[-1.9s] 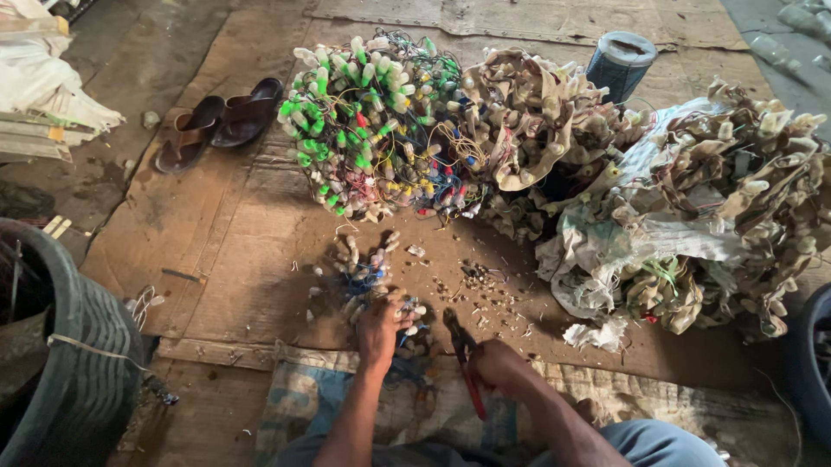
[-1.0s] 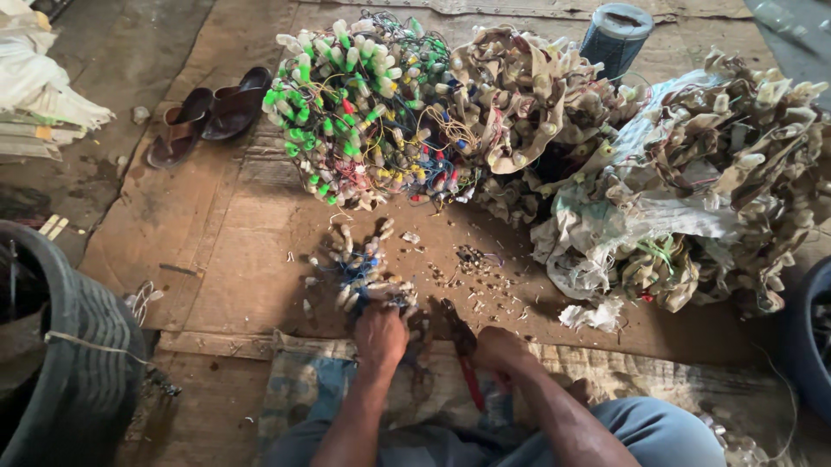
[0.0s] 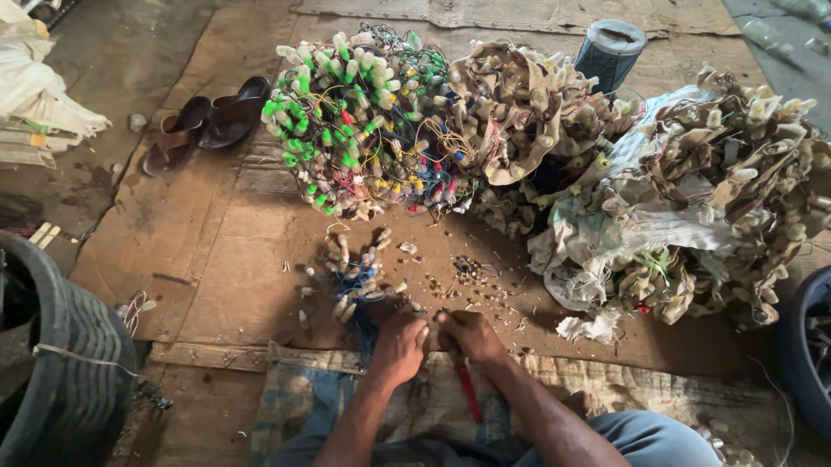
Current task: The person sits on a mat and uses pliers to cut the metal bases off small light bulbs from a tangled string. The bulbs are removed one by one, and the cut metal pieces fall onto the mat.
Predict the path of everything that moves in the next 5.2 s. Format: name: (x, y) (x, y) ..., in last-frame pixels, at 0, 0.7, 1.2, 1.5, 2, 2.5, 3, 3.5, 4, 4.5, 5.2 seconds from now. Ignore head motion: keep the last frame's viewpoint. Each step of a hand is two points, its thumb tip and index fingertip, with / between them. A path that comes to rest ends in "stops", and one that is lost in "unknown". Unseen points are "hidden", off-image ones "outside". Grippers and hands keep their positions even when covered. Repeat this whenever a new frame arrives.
red-handled pliers: (462, 367) (462, 367) (462, 367) (462, 367) (462, 367) (462, 367) (460, 363) (448, 358) (447, 356) (443, 355) (466, 332)
left hand: (424, 330)/(423, 325) (426, 331)/(424, 322) (423, 334)/(424, 320) (427, 334)/(427, 315) (413, 318)/(412, 316) (415, 315)/(413, 314) (410, 316)/(411, 316) (400, 309)/(399, 309) (401, 315)/(402, 312) (398, 319)/(402, 319) (408, 313)/(406, 316)
right hand: (443, 320)/(437, 323) (441, 323)/(438, 322) (437, 322)/(435, 323) (442, 316)/(439, 320) (524, 339)/(523, 339) (547, 337)/(541, 331) (472, 368)/(491, 371) (463, 384)/(461, 371) (464, 382)/(455, 367) (453, 386)/(453, 369) (462, 346)/(473, 359)

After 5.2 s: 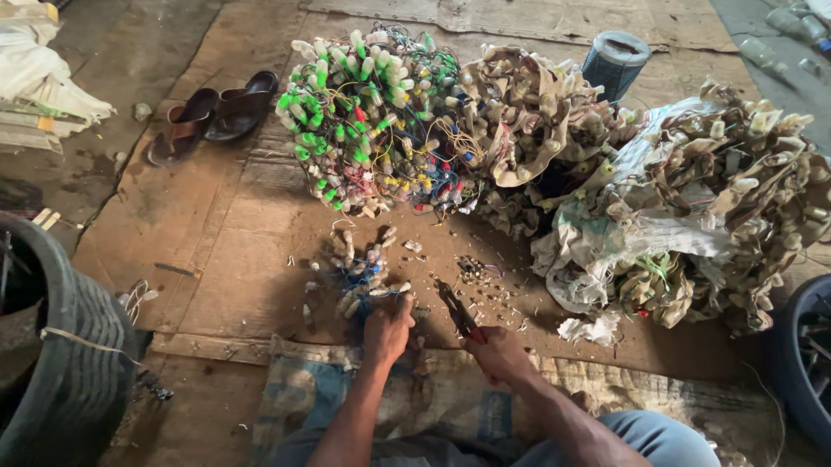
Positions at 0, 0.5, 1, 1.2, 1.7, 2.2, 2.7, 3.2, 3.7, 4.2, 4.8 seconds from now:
red-handled pliers: (470, 330) (468, 351) (475, 349) (481, 358) (469, 358) (469, 358) (469, 358) (469, 358) (469, 358) (469, 358) (462, 342)
left hand: (412, 309)/(409, 313) (408, 309)/(403, 305) (409, 302)/(403, 292) (406, 305)/(404, 290) (403, 321)/(405, 312) (417, 321)/(414, 308) (410, 322)/(411, 322) (414, 320)/(412, 317) (413, 317)/(411, 306) (416, 310)/(410, 315) (409, 306)/(406, 305)
right hand: (466, 342)/(476, 356) (466, 360)/(482, 364) (496, 389)/(495, 377) (461, 334)/(460, 321) (438, 307)/(429, 300) (432, 300)/(435, 317) (434, 314)/(424, 298) (440, 313)/(435, 307) (434, 307)/(432, 304) (480, 312)/(486, 294) (471, 373)/(466, 361)

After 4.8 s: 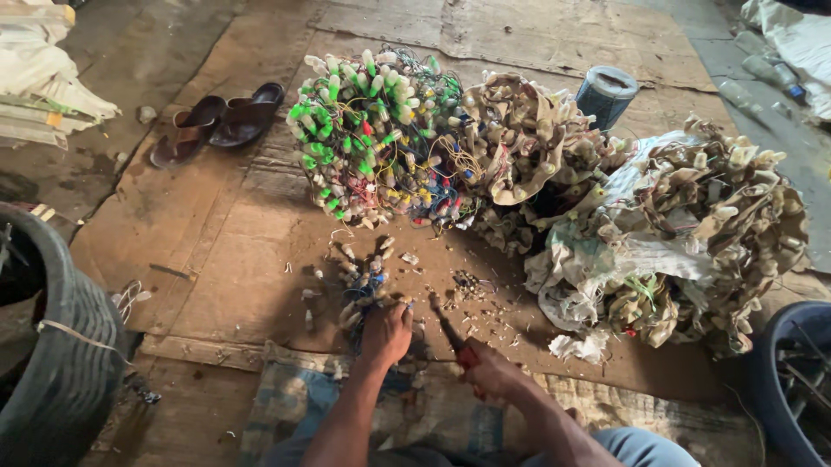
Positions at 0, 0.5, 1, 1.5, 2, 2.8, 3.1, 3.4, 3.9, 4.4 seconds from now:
red-handled pliers: (460, 348) (448, 348) (454, 350) (445, 348) (442, 348) (459, 334) (461, 331) (457, 328) (456, 337) (496, 338)
left hand: (409, 311)/(406, 310) (404, 317)/(405, 308) (407, 312)/(403, 313) (407, 311)/(403, 313) (407, 312)/(401, 311) (405, 316)/(400, 318) (390, 307)/(391, 296) (418, 319)/(407, 310) (402, 312)/(397, 308) (419, 335)/(417, 329)
right hand: (468, 378)/(463, 366) (455, 358)/(454, 356) (463, 361)/(453, 349) (455, 368)/(448, 364) (458, 374)/(444, 360) (449, 342)/(456, 364) (457, 341)/(465, 351) (459, 345)/(466, 348) (455, 351)/(459, 353) (497, 357)/(499, 352)

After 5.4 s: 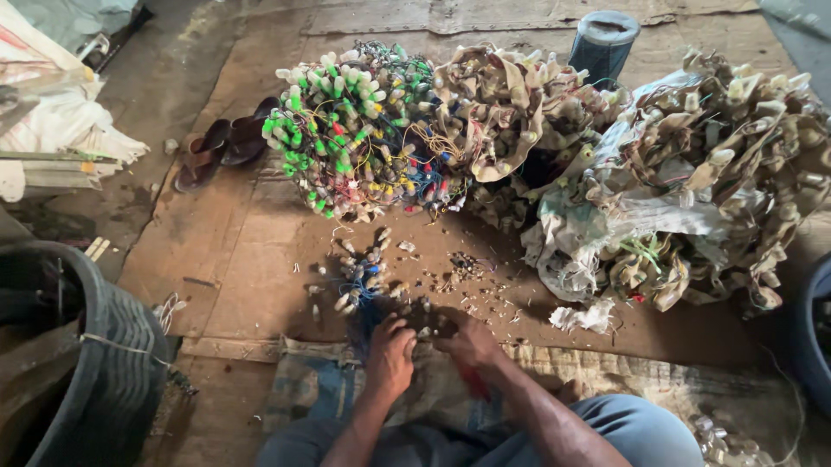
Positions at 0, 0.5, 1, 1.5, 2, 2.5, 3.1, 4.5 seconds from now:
red-handled pliers: (465, 363) (440, 367) (423, 364) (412, 352) (401, 350) (394, 350) (410, 343) (371, 367)
small blue-wired string of bulbs: (362, 289) (353, 297) stops
left hand: (411, 342)/(413, 333) (414, 342)/(412, 329) (397, 319)/(396, 319) (388, 307)/(384, 311) (394, 314)/(392, 310) (391, 317)/(393, 315) (396, 310)/(395, 317) (399, 334)/(397, 326)
right hand: (436, 347)/(437, 314) (432, 332)/(432, 334) (428, 375)/(453, 383) (437, 379)/(438, 371) (435, 376)/(432, 363) (426, 366)/(436, 363) (444, 351)/(457, 372) (424, 347)/(423, 328)

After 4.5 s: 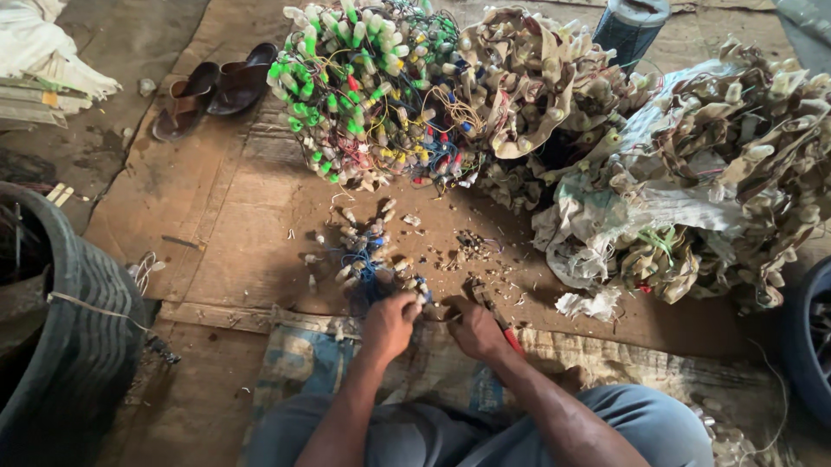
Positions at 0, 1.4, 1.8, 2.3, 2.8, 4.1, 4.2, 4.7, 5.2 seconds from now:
left hand: (421, 308)/(417, 299) (433, 314)/(428, 316) (420, 285)/(418, 293) (417, 282)/(415, 284) (435, 302)/(430, 290) (433, 297)/(429, 284) (433, 303)/(431, 289) (427, 303)/(425, 292) (431, 302)/(428, 278)
right hand: (444, 322)/(441, 304) (453, 303)/(451, 296) (438, 326)/(428, 316) (430, 321)/(422, 310) (452, 282)/(456, 304) (441, 292)/(439, 294) (442, 294)/(439, 295) (437, 302)/(434, 294) (441, 293)/(440, 293)

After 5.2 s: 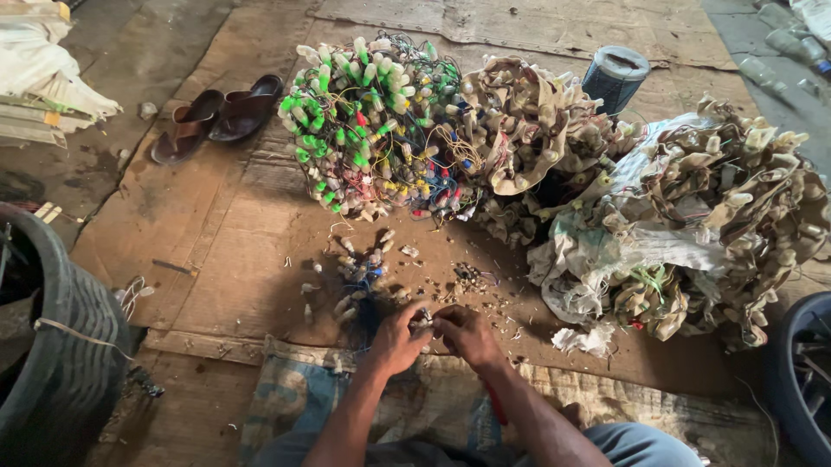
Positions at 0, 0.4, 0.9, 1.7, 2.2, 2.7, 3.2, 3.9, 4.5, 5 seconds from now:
red-handled pliers: (491, 389) (491, 389) (491, 389) (491, 389) (491, 389) (491, 389) (469, 415) (428, 348) (430, 340) (426, 331)
left hand: (428, 330)/(425, 306) (428, 325)/(423, 319) (417, 319)/(415, 320) (424, 313)/(420, 311) (417, 309)/(415, 308) (425, 317)/(421, 312) (418, 317)/(416, 311) (408, 304)/(410, 309) stops
right hand: (437, 321)/(435, 321) (439, 318)/(438, 319) (475, 310)/(471, 304) (520, 352)/(518, 334) (451, 289)/(458, 285) (524, 367)/(534, 364) (484, 373)/(490, 380) (449, 373)/(469, 374) (447, 369)/(464, 374) (445, 365)/(462, 352)

